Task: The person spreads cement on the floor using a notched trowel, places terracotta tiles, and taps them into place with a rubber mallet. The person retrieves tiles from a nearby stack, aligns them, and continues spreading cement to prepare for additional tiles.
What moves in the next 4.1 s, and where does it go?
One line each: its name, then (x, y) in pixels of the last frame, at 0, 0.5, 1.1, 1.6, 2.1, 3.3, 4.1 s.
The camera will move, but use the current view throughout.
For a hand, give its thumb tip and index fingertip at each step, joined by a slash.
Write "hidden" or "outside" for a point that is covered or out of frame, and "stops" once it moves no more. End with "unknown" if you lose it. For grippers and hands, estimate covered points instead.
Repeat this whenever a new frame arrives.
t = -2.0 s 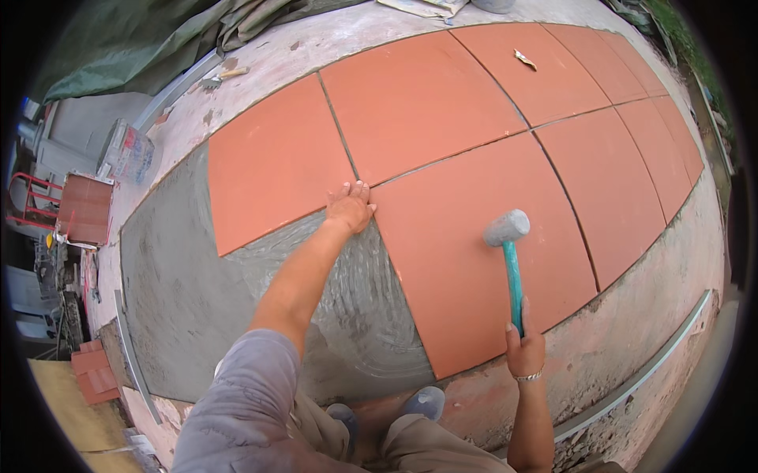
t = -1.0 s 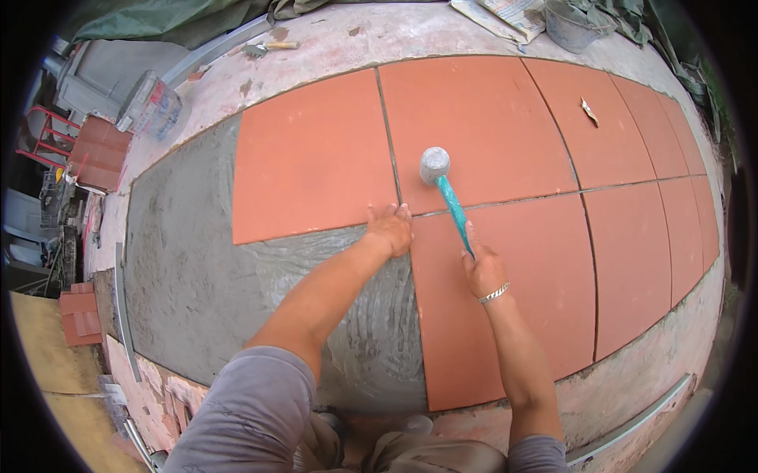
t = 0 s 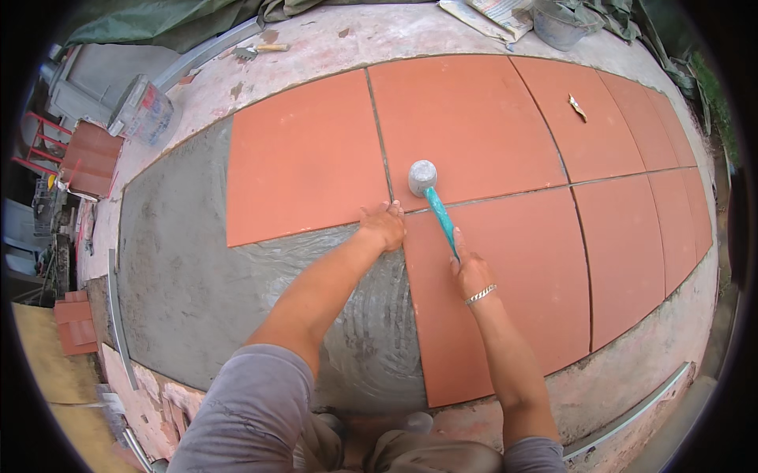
rubber mallet with teal handle: (436, 203) (433, 202) (438, 203) (440, 202) (438, 203) (501, 403) (523, 419)
left hand: (403, 229)/(400, 208) outside (338, 235)/(326, 211) (308, 231)/(302, 219) (310, 230)/(303, 213) (428, 301)/(428, 252) (409, 429)/(440, 414)
right hand: (455, 261)/(459, 229) (451, 257)/(458, 225) (459, 255)/(463, 224) (461, 256)/(466, 225) (454, 256)/(461, 225) (476, 444)/(494, 425) (479, 452)/(500, 440)

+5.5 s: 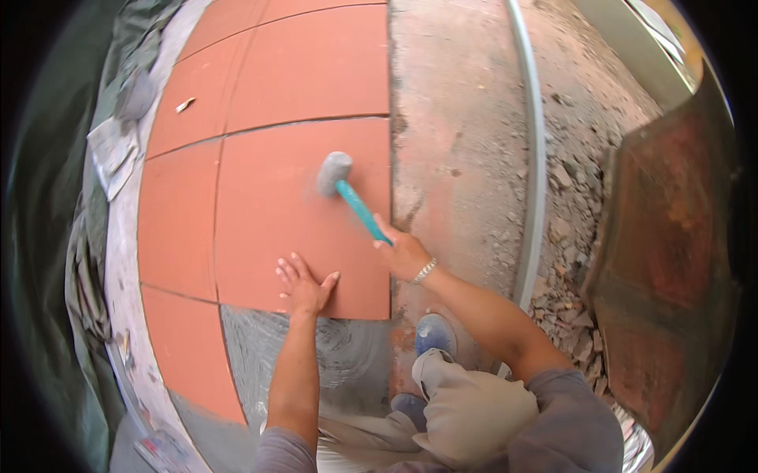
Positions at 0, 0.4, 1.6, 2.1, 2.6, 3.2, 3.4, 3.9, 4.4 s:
rubber mallet with teal handle: (352, 199) (358, 200) (474, 201) (476, 227) stops
left hand: (339, 277)/(293, 255) (347, 271)/(301, 250) (344, 269)/(302, 248) (352, 358)/(331, 346) outside outside outside unknown
right hand: (380, 243)/(381, 213) (396, 237)/(392, 211) (493, 255)/(502, 229) (517, 295)/(516, 282) (573, 390)/(568, 379) (557, 420)/(551, 398) (534, 409)/(533, 391) outside outside

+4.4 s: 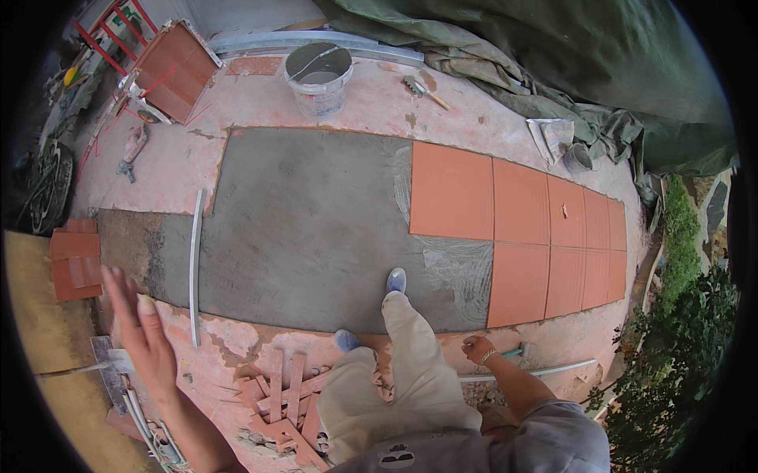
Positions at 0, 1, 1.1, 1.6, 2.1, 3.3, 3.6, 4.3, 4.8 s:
notched trowel with wooden handle: (424, 91) (424, 91) (424, 91) (424, 91) (423, 94) (433, 379) (466, 349) (484, 271) (445, 267)
left hand: (142, 300)/(112, 272) (298, 268)/(292, 287) (306, 237)/(300, 258) (302, 85)/(296, 96) (311, 74)/(309, 80) (360, 351)/(358, 346) (361, 437)/(366, 432) (410, 332)/(413, 320) (417, 318)/(421, 306)
right hand: (462, 349)/(464, 345) (458, 245)/(455, 249) (461, 226)/(459, 231) (438, 127)/(440, 131) (422, 107)/(424, 108) (412, 398)/(416, 402) (450, 374)/(456, 372) (476, 283)/(480, 282) (434, 285)/(441, 280)

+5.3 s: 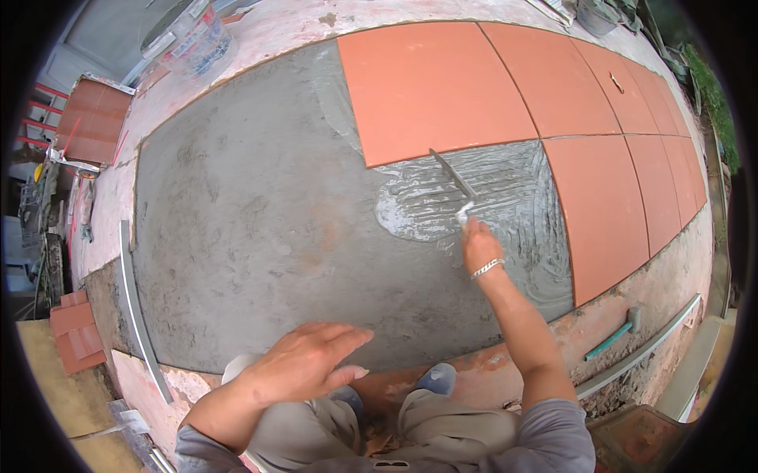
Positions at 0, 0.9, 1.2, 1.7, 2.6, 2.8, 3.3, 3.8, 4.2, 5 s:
notched trowel with wooden handle: (462, 197) (510, 213) (471, 273) (542, 216) (530, 187) (503, 194) (482, 304) (482, 324) (456, 248) (477, 330)
left hand: (361, 376)/(369, 336) (368, 369)/(375, 331) (370, 362)/(379, 325) (373, 357)/(383, 322) (369, 350)/(375, 315) (369, 351)/(373, 318) (394, 352)/(404, 319) (418, 359)/(431, 328) (410, 356)/(419, 321) (418, 360)/(435, 329)
right hand: (468, 235)/(470, 223) (518, 250)/(519, 234) (495, 299)/(490, 287) (545, 254)/(547, 243) (537, 220)/(536, 213) (517, 225)/(514, 214) (504, 331)/(500, 315) (503, 345)/(501, 330) (473, 276)/(469, 266) (490, 360)/(492, 340)

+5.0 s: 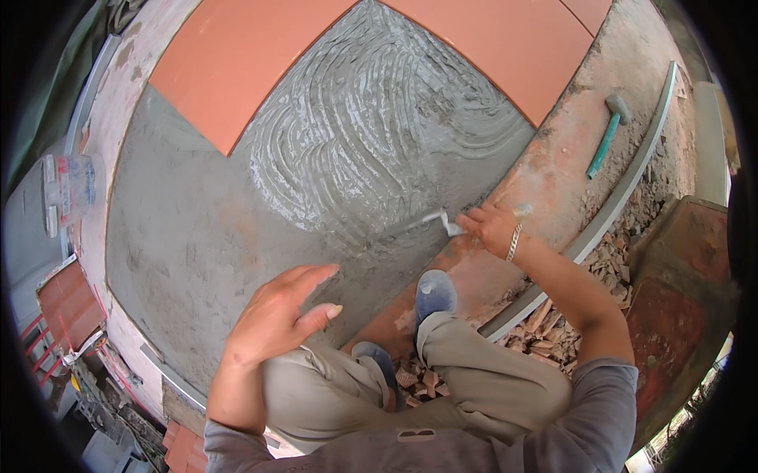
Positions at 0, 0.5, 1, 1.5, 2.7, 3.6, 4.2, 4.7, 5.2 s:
notched trowel with wooden handle: (434, 220) (472, 206) (427, 240) (504, 144) (544, 219) (544, 219) hidden hidden hidden
left hand: (335, 313)/(334, 270) (332, 314)/(331, 272) (328, 310)/(324, 267) (328, 306)/(323, 266) (368, 308)/(365, 268) outside outside outside outside
right hand: (476, 240)/(461, 218) (489, 241)/(483, 217) (445, 278)/(441, 258) (510, 205)/(515, 180) (534, 231)/(537, 230) (619, 366)/(621, 361) (257, 382)/(266, 344) (172, 442)/(171, 426) (132, 453)/(128, 441)

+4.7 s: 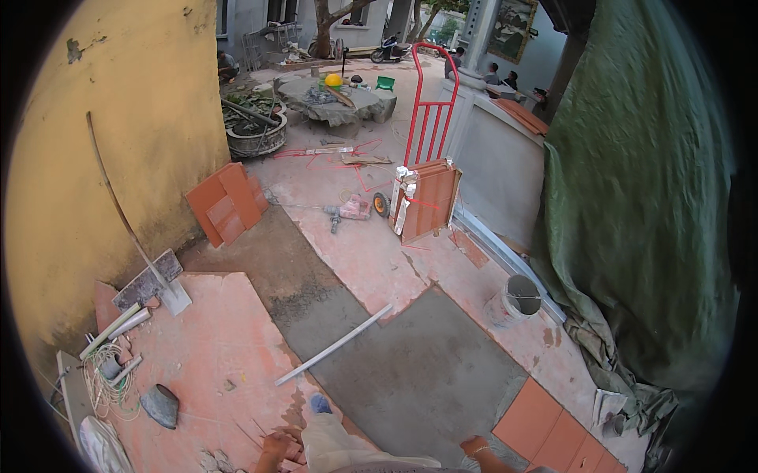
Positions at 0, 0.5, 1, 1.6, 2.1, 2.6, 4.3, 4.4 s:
square terracotta tile: (431, 203) (431, 203) (431, 203) (431, 203) (431, 203) (431, 203) (443, 220) (443, 220)
left hand: (290, 439)/(290, 439) (265, 407)/(265, 403) (275, 342)/(272, 339) (365, 202)/(360, 205) (402, 192)/(394, 195) (407, 193)/(401, 198) (418, 200)/(412, 204) (423, 198)/(418, 202)
right hand: (465, 447)/(466, 445) (449, 398)/(452, 398) (426, 331)/(430, 334) (450, 241)/(450, 246) (441, 252)/(441, 259) (429, 185)/(434, 193) (448, 204)/(454, 208) (447, 203)/(454, 207)

